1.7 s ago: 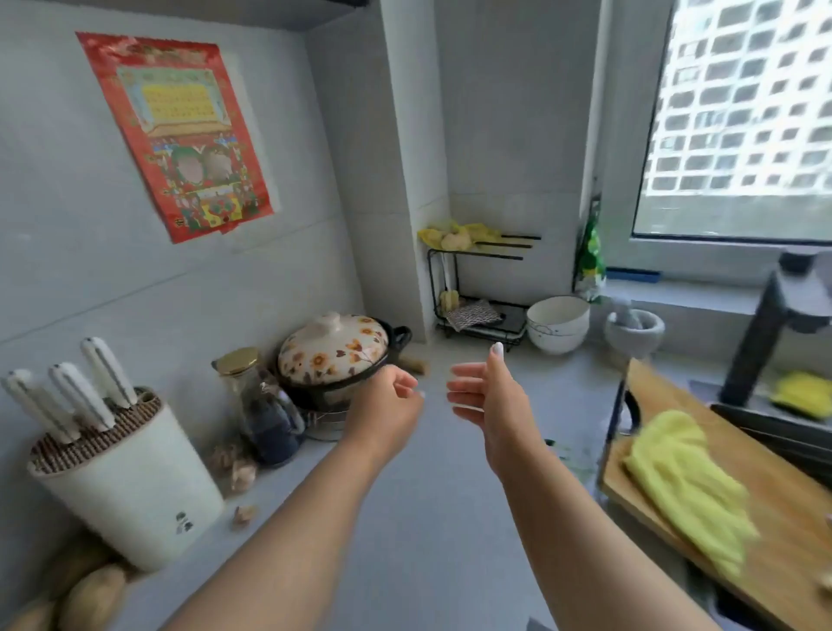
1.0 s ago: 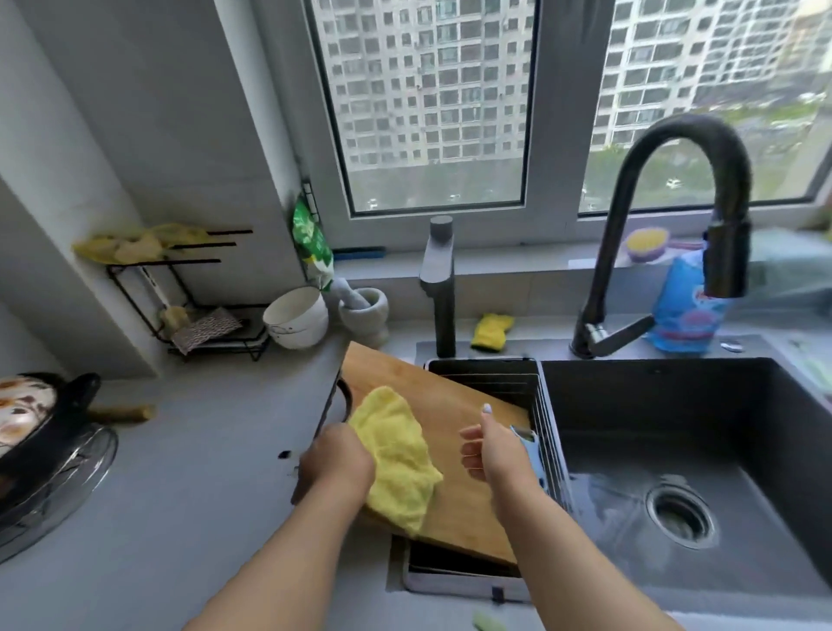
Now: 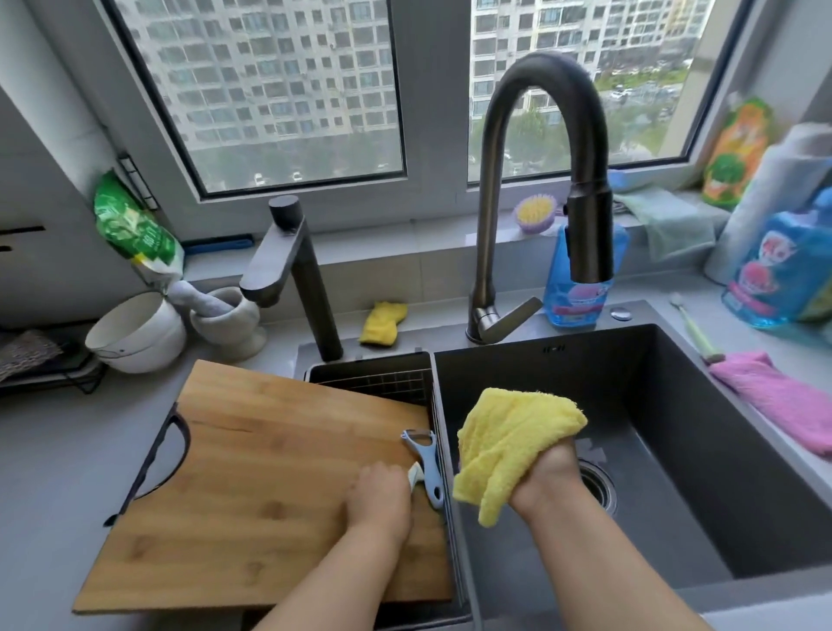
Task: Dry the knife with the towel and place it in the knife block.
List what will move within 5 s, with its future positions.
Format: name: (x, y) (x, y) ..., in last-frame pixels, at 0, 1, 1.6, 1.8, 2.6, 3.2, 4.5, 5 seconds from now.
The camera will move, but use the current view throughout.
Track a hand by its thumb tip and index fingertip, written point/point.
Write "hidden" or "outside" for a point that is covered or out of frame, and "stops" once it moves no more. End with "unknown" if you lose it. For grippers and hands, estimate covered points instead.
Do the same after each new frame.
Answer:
yellow towel: (507, 442) (356, 442) (313, 455) (314, 447) (253, 469) stops
small white-handled knife: (416, 475) (264, 518) (212, 539) (168, 558) outside hidden hidden hidden
left hand: (401, 491)/(396, 478) (309, 499)/(292, 500) (238, 492)/(251, 547) (183, 515)/(206, 584) outside unknown
right hand: (521, 405)/(517, 412) (342, 419)/(342, 428) (289, 436)/(290, 441) (281, 426)/(278, 439) outside unknown

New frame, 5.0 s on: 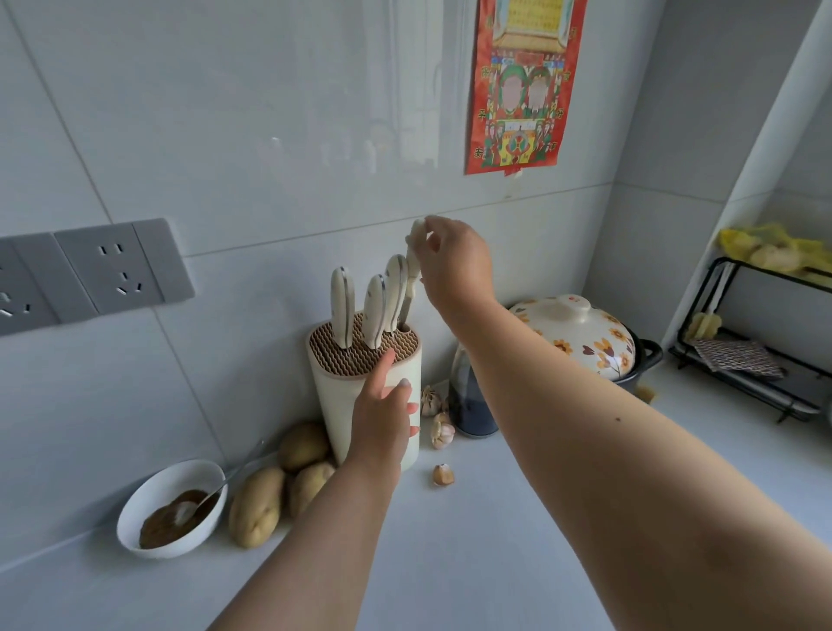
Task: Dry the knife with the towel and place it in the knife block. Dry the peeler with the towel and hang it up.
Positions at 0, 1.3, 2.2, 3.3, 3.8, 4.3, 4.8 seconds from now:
small white-handled knife: (411, 278) (513, 335) hidden hidden hidden hidden hidden
left hand: (399, 381)/(393, 343) outside outside outside outside outside outside
right hand: (417, 228)/(415, 249) outside outside unknown

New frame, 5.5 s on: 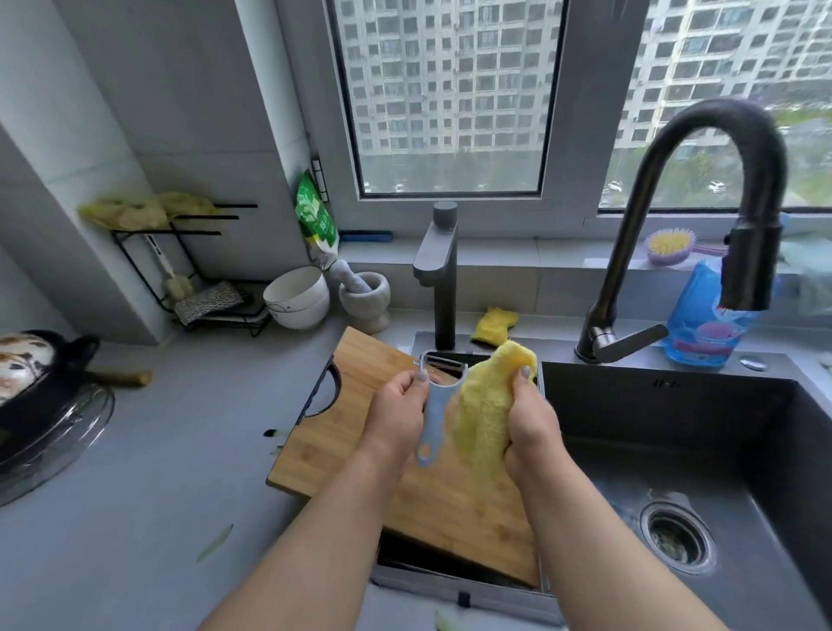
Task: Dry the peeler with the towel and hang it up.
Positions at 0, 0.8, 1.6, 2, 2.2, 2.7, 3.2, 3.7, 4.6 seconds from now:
yellow towel: (487, 407) (474, 391) (459, 409) (426, 443) (426, 443) (426, 443) hidden hidden hidden
light blue peeler: (435, 403) (421, 376) (406, 396) (368, 388) (367, 372) (251, 303) (231, 256) (213, 261) (181, 259)
left hand: (424, 371)/(441, 390) (421, 377)/(419, 366) (390, 375)/(418, 394) (363, 386)/(381, 400) (362, 381)/(359, 382) (248, 303)/(239, 287) (229, 250)/(227, 250) (209, 248)/(203, 251) (253, 265)/(243, 270)
right hand: (518, 363)/(490, 370) (512, 354)/(473, 360) (481, 368)/(454, 369) (424, 388)/(422, 393) (386, 368)/(395, 343) (252, 327)/(267, 312) (228, 268)/(242, 267) (217, 271)/(230, 260) (270, 265)/(270, 256)

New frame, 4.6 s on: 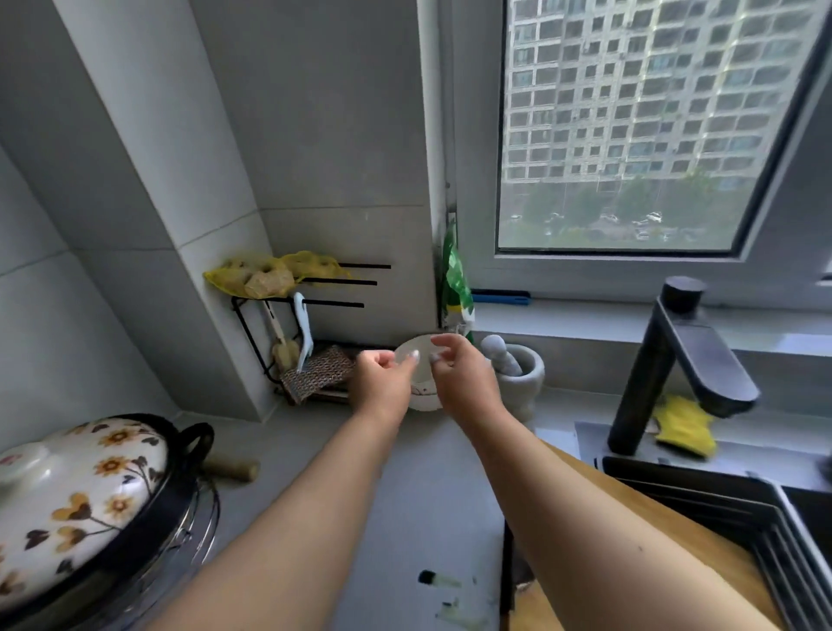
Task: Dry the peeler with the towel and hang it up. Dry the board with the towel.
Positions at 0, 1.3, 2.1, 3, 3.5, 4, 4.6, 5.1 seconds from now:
yellow towel: hidden (702, 585) outside (605, 521) outside (622, 514) (793, 599) outside
wooden cutting board: (657, 553) outside outside outside stops
left hand: (413, 350)/(395, 354) (469, 502)/(505, 514) (545, 541)/(546, 576) (556, 587)/(541, 566) (557, 568)/(541, 520) (572, 570)/(515, 516) (556, 560)/(524, 524) (572, 543)/(536, 526)
right hand: (438, 351)/(432, 337) (724, 541)/(708, 578) outside (575, 535)/(557, 492) (830, 542)/(820, 515) (582, 513)/(571, 483) (810, 629)/(765, 570) outside

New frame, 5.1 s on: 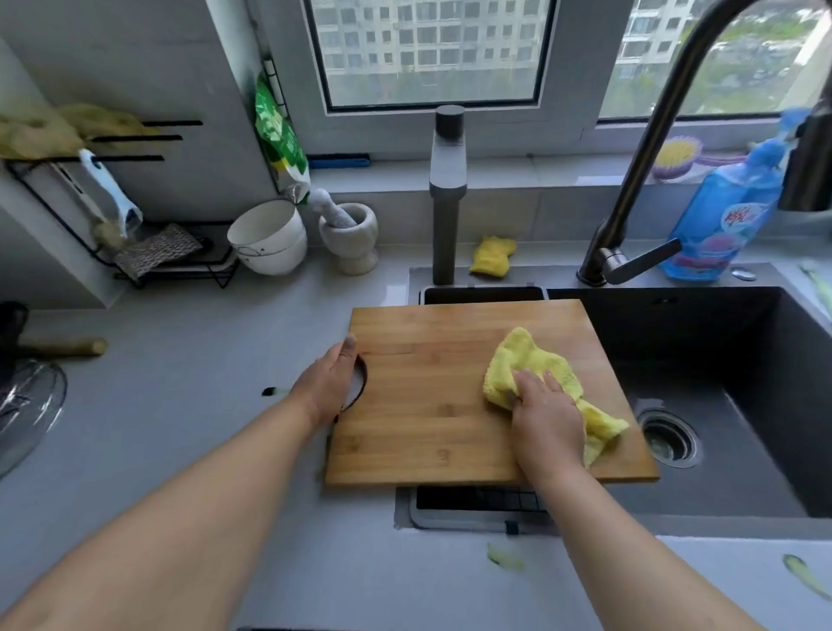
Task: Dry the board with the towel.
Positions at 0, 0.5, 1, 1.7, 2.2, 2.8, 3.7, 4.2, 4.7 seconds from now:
yellow towel: (539, 381) (404, 420) (583, 393) (528, 318) (416, 343) (557, 342) (467, 370) (452, 364) (466, 369)
left hand: (355, 330)/(352, 338) (362, 346)/(351, 356) (377, 369)/(359, 354) (374, 367)/(360, 350) (376, 366)/(357, 355) (380, 365)/(361, 352) (414, 317)/(422, 316) (436, 338)/(419, 328) (433, 344)/(407, 335)
right hand: (529, 390)/(517, 365) (411, 445)/(383, 416) (600, 420)/(589, 389) (500, 305)/(506, 298) (399, 358)/(393, 338) (545, 351)/(549, 337) (480, 326)/(454, 330) (466, 321)/(462, 313) (468, 328)/(491, 320)

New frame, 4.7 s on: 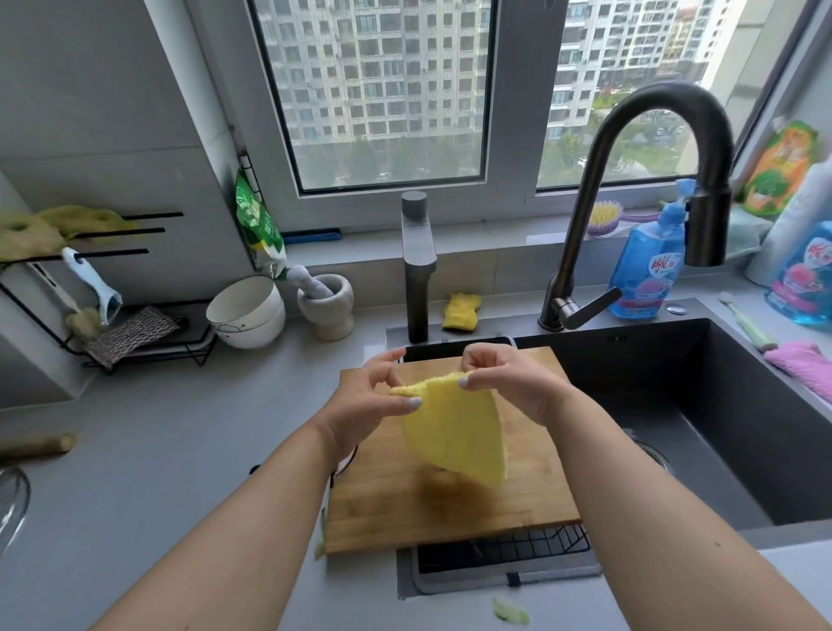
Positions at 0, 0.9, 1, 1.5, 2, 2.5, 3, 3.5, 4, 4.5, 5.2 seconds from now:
yellow towel: (455, 425) (431, 338) (427, 364) (520, 413) (537, 403) (557, 384) (608, 391) (645, 425) (665, 484) (636, 486) (457, 415)
wooden cutting board: (458, 448) (458, 448) (458, 448) (456, 449) (461, 438) (467, 431) (478, 392) (483, 408) (477, 441) (464, 451) (460, 452)
left hand: (423, 405)/(397, 399) (390, 307)/(398, 295) (392, 325)/(393, 318) (350, 399)/(335, 411) (350, 354)/(344, 380) (279, 356)/(300, 364) (280, 363)/(299, 329) (309, 383)/(341, 408) (348, 422)/(356, 440) (357, 444)/(343, 434) (389, 442)/(369, 417)
right hand: (453, 387)/(472, 378) (451, 312)/(444, 308) (452, 339)/(443, 338) (553, 374)/(571, 380) (580, 365)/(593, 377) (626, 315)/(605, 346) (713, 284)/(644, 303) (677, 291)/(640, 324) (615, 370)/(620, 399) (578, 401)/(592, 426) (449, 418)/(458, 388)

